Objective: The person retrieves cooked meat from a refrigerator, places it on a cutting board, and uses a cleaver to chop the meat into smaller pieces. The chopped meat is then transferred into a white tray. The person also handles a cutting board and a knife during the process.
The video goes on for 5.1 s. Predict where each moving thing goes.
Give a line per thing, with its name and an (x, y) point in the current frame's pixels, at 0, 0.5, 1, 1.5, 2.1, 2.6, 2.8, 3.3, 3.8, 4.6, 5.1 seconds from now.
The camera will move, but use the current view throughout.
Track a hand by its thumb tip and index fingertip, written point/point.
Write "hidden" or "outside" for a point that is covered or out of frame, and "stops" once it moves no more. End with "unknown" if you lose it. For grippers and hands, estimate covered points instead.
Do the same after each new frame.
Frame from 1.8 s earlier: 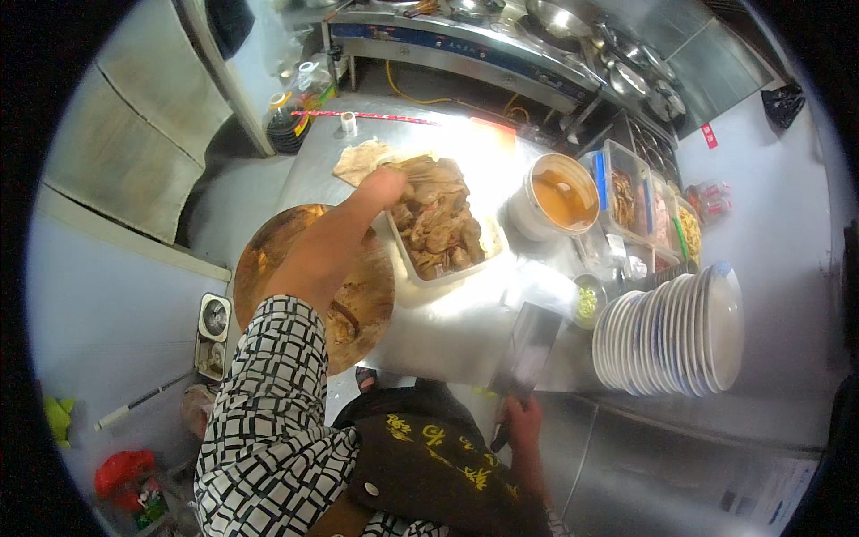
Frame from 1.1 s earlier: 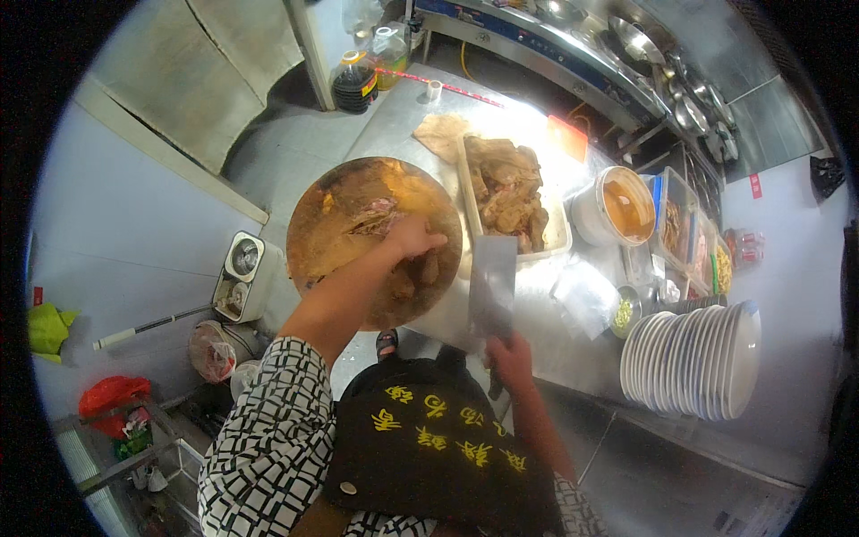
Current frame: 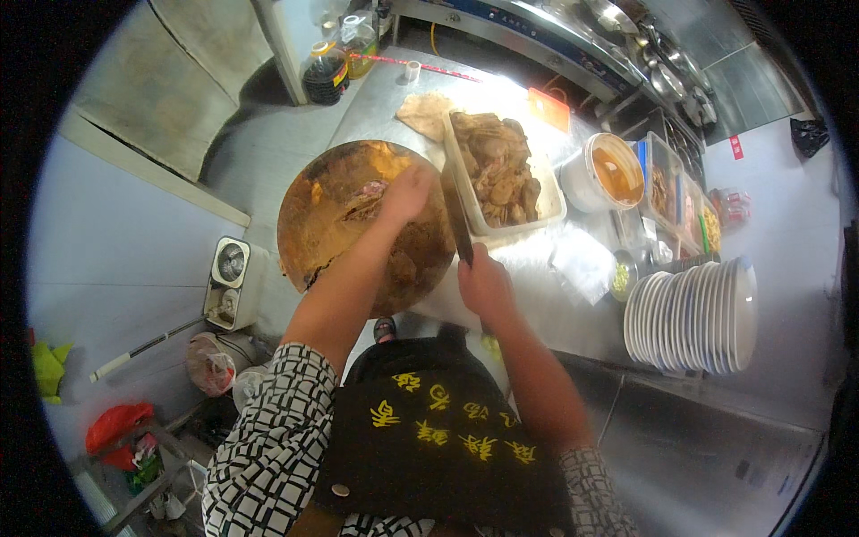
steel cleaver: (458, 226) (454, 224) (455, 226) (451, 238) (446, 256) (443, 265) (441, 267) (449, 272) (443, 265) (432, 262) (424, 268)
braised duck head: (432, 215) (443, 225) (453, 235) (464, 245) stops
braised duck head: (403, 266) hidden hidden hidden (404, 266) (405, 260) (404, 258) (367, 268) (367, 268) (367, 268) (384, 276)
braised duck head: hidden hidden hidden hidden hidden hidden hidden (366, 266) (366, 266) (340, 263) (339, 274)
left hand: (434, 172)/(426, 174) (456, 169)/(440, 173) (448, 178)/(438, 178) (448, 186)/(442, 188) (395, 251)/(410, 238) (398, 246)/(406, 240) (389, 254)/(394, 234) (421, 271)/(414, 260) (267, 357)/(264, 355) (357, 278)/(344, 252) (400, 286)/(388, 268)
right hand: (464, 263)/(476, 262) (463, 255)/(472, 250) (461, 254)/(473, 252) (452, 270)/(462, 270) (456, 299)/(467, 297) (458, 311)/(468, 309) (455, 314)/(466, 311) (463, 309)/(472, 300) (461, 306)/(471, 298) (455, 303)/(466, 296) (451, 313)/(461, 305)

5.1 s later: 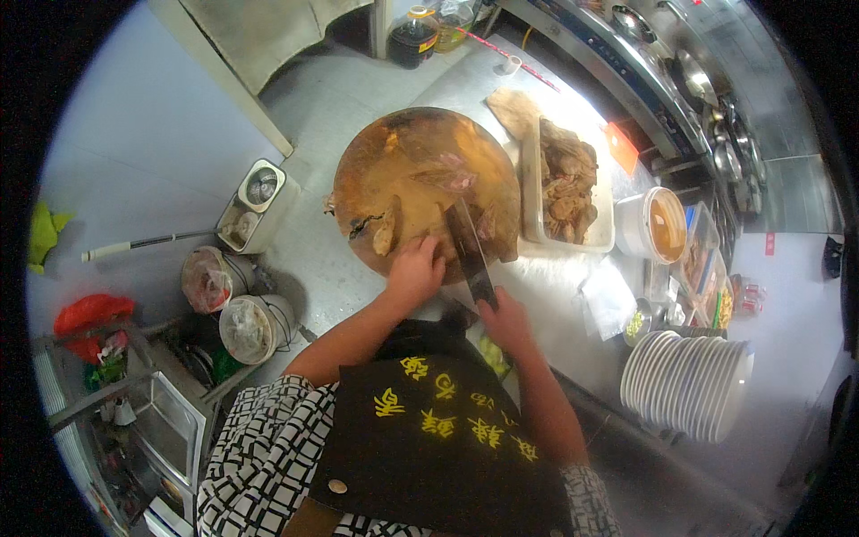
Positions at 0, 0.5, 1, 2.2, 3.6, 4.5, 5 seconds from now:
steel cleaver: (470, 252) (483, 243) (468, 225) (464, 238) (430, 234) stops
braised duck head: (440, 246) (459, 249) (465, 246) (458, 236) stops
braised duck head: (385, 230) (385, 230) (385, 230) (385, 230) (422, 251) (409, 250) (409, 250)
left hand: (442, 262)/(437, 241) (459, 251)/(457, 236) (457, 249)/(456, 236) (454, 188)/(441, 186) (414, 242)/(413, 238) (409, 180)/(406, 188) (389, 196)/(386, 187)
right hand: (482, 304)/(493, 299) (496, 297)/(507, 293) (484, 273)/(496, 267) (472, 282)/(482, 277) (442, 293)/(456, 286) (436, 286)/(445, 279) (438, 288)/(450, 284)

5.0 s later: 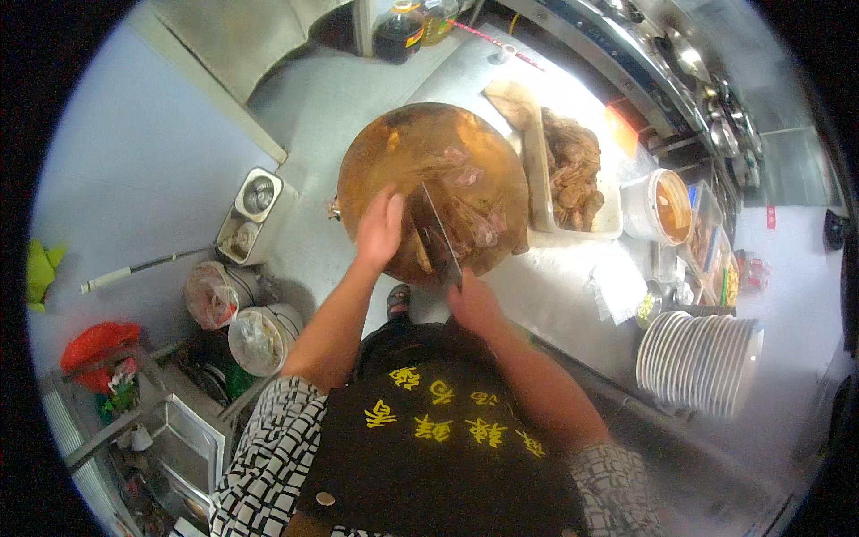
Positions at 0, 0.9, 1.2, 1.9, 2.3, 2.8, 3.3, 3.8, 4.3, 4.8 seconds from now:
steel cleaver: (438, 236) (559, 301) (571, 318) stops
clear plastic bag: (619, 282) (619, 282) (619, 282) (644, 300) (671, 316) (632, 309) (572, 285) (547, 290) (543, 311) (521, 296)
braised duck head: (421, 251) (417, 240) (406, 239) (458, 243) (430, 243) stops
left hand: (397, 198)/(392, 189) (407, 248)/(397, 230) (389, 250)/(377, 233) (458, 245)/(458, 238) (569, 290)/(568, 276) (602, 316)/(599, 296) (566, 281)/(572, 273) (529, 281)/(536, 255) (527, 287)/(530, 275) (487, 255)/(498, 253)
right hand: (452, 287)/(464, 282) (537, 338)/(555, 325) (577, 314)/(581, 316) (661, 305)/(661, 304) (682, 328)/(678, 325) (666, 313)/(663, 310) (582, 288)/(564, 281) (584, 283)/(571, 282) (571, 297)/(562, 298) (554, 307)/(568, 290)

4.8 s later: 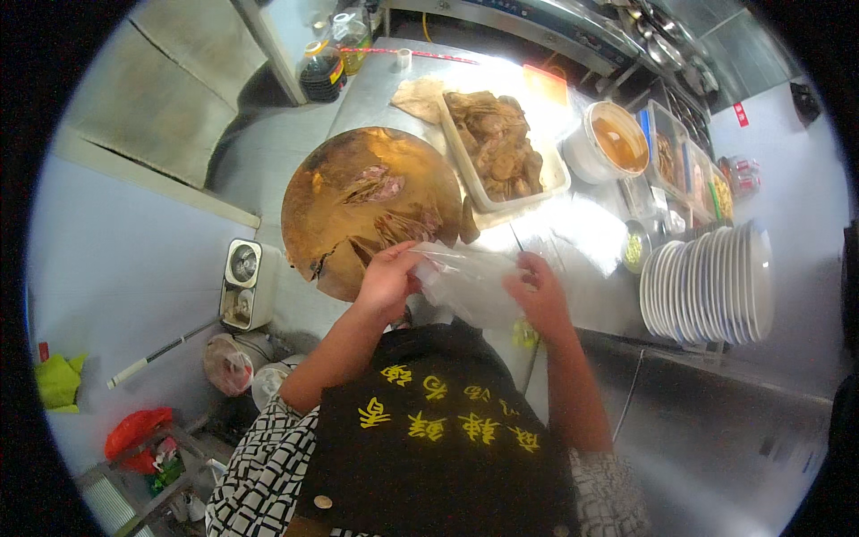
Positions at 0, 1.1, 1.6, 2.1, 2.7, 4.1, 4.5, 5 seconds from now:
clear plastic bag: (467, 283) (485, 303) (488, 305) (486, 305) (480, 290) (486, 291) (494, 292) (502, 293)
braised duck head: (397, 234) (397, 234) (400, 258) (407, 255) (468, 288) (490, 294) (493, 295) hidden
braised duck head: (368, 251) (368, 251) (381, 272) (402, 266) (465, 289) hidden hidden hidden
split pinkish duck head halves: (374, 185) (374, 185) (374, 185) (374, 185) (374, 185) (425, 206) (448, 210) (499, 286)
left hand: (420, 255)/(433, 250) (435, 289)/(437, 285) (373, 266)/(410, 236) (389, 269)/(417, 236) (466, 309)/(477, 284) (441, 214)/(436, 193) (452, 230)/(455, 201) (493, 314)/(504, 291)
right hand: (508, 283)/(522, 261) (548, 297)/(540, 296) (540, 292)/(531, 294) (538, 293)/(529, 296) (516, 279)/(506, 279) (526, 279)/(517, 280) (538, 280)/(527, 279) (536, 277)/(526, 277)

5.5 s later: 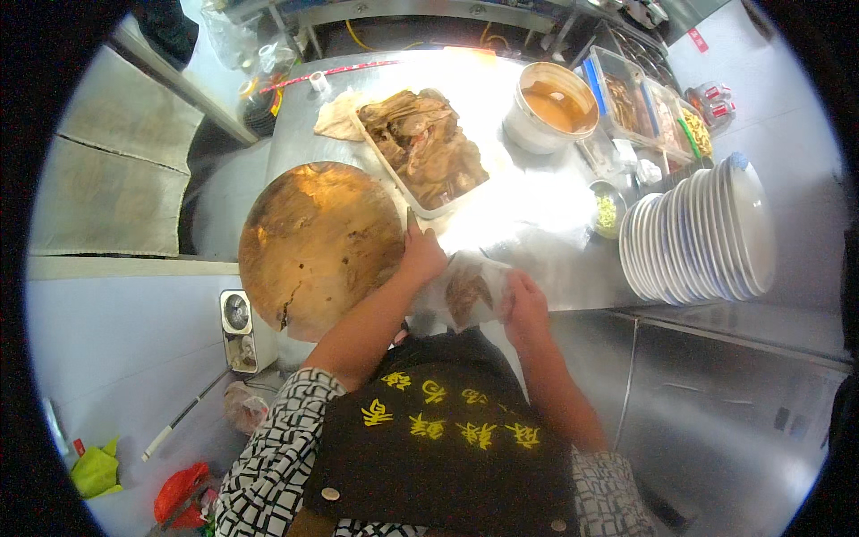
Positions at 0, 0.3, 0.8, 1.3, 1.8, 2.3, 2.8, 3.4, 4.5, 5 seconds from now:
clear plastic bag: (470, 289) (471, 290) (474, 288) (474, 286) (479, 285) (471, 293) (466, 294) (459, 291) (467, 277) (570, 291)
braised duck head: (413, 226) (420, 229) (463, 268) (483, 284) hidden hidden hidden hidden hidden hidden
left hand: (439, 248)/(427, 237) (437, 245)/(433, 237) (458, 292)/(453, 272) (352, 281)/(344, 270) (464, 284)/(451, 273) (429, 278)/(432, 261) (466, 288)/(477, 262) (439, 296)/(432, 282) (433, 277)/(430, 272) (484, 289)/(490, 271)
right hand: (513, 274)/(504, 274) (515, 273)/(508, 276) (509, 270)/(500, 271) (514, 268)/(508, 268) (514, 269)/(506, 270) (523, 281)/(521, 264) (473, 289)/(469, 273) (486, 273)/(494, 267) (488, 282)/(489, 269) (596, 282)/(600, 273)

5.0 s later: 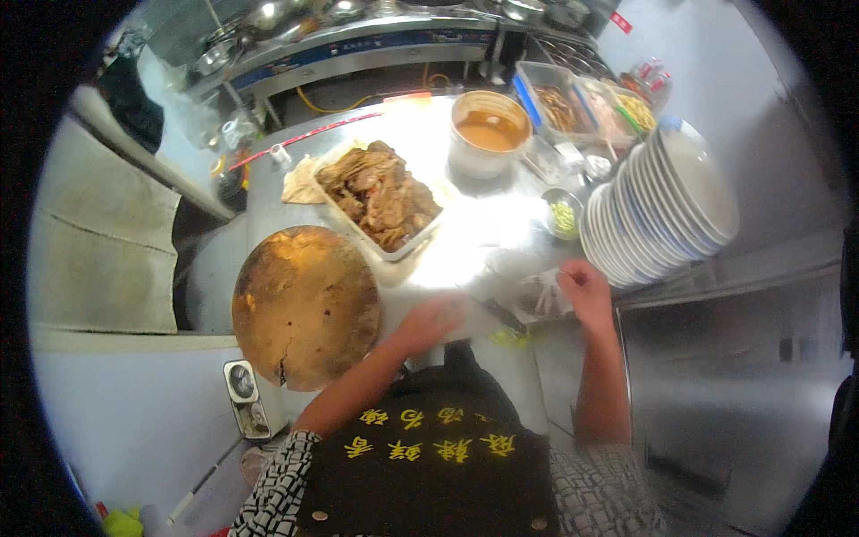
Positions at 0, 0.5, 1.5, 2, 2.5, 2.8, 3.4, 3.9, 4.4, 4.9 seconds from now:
steel cleaver: (491, 301) (491, 301) (491, 301) (480, 293) (481, 257) (398, 231) (424, 234) (432, 229) (470, 218) (485, 218)
clear plastic bag: (540, 297) (566, 273) stops
brown braised meat piece: hidden hidden hidden (379, 204) (378, 218) (370, 238) (334, 298) (317, 315) (313, 309) (313, 309)
left hand: (454, 313)/(457, 296) (401, 219)/(384, 213) (403, 220)/(381, 220) (405, 220)/(391, 214) (386, 234)/(370, 222) (371, 252)/(357, 237) (342, 313)/(322, 312) (331, 314)/(311, 319) (396, 189)/(397, 175) (402, 189)/(401, 176)
right hand: (558, 280)/(560, 271) (536, 300)/(543, 292) (517, 314)/(519, 310) (503, 326)/(508, 316) (514, 309)/(515, 305) (466, 271)/(468, 279) (480, 280)/(481, 284) (485, 281)/(488, 289) (511, 291)/(513, 300) (520, 295)/(520, 303)

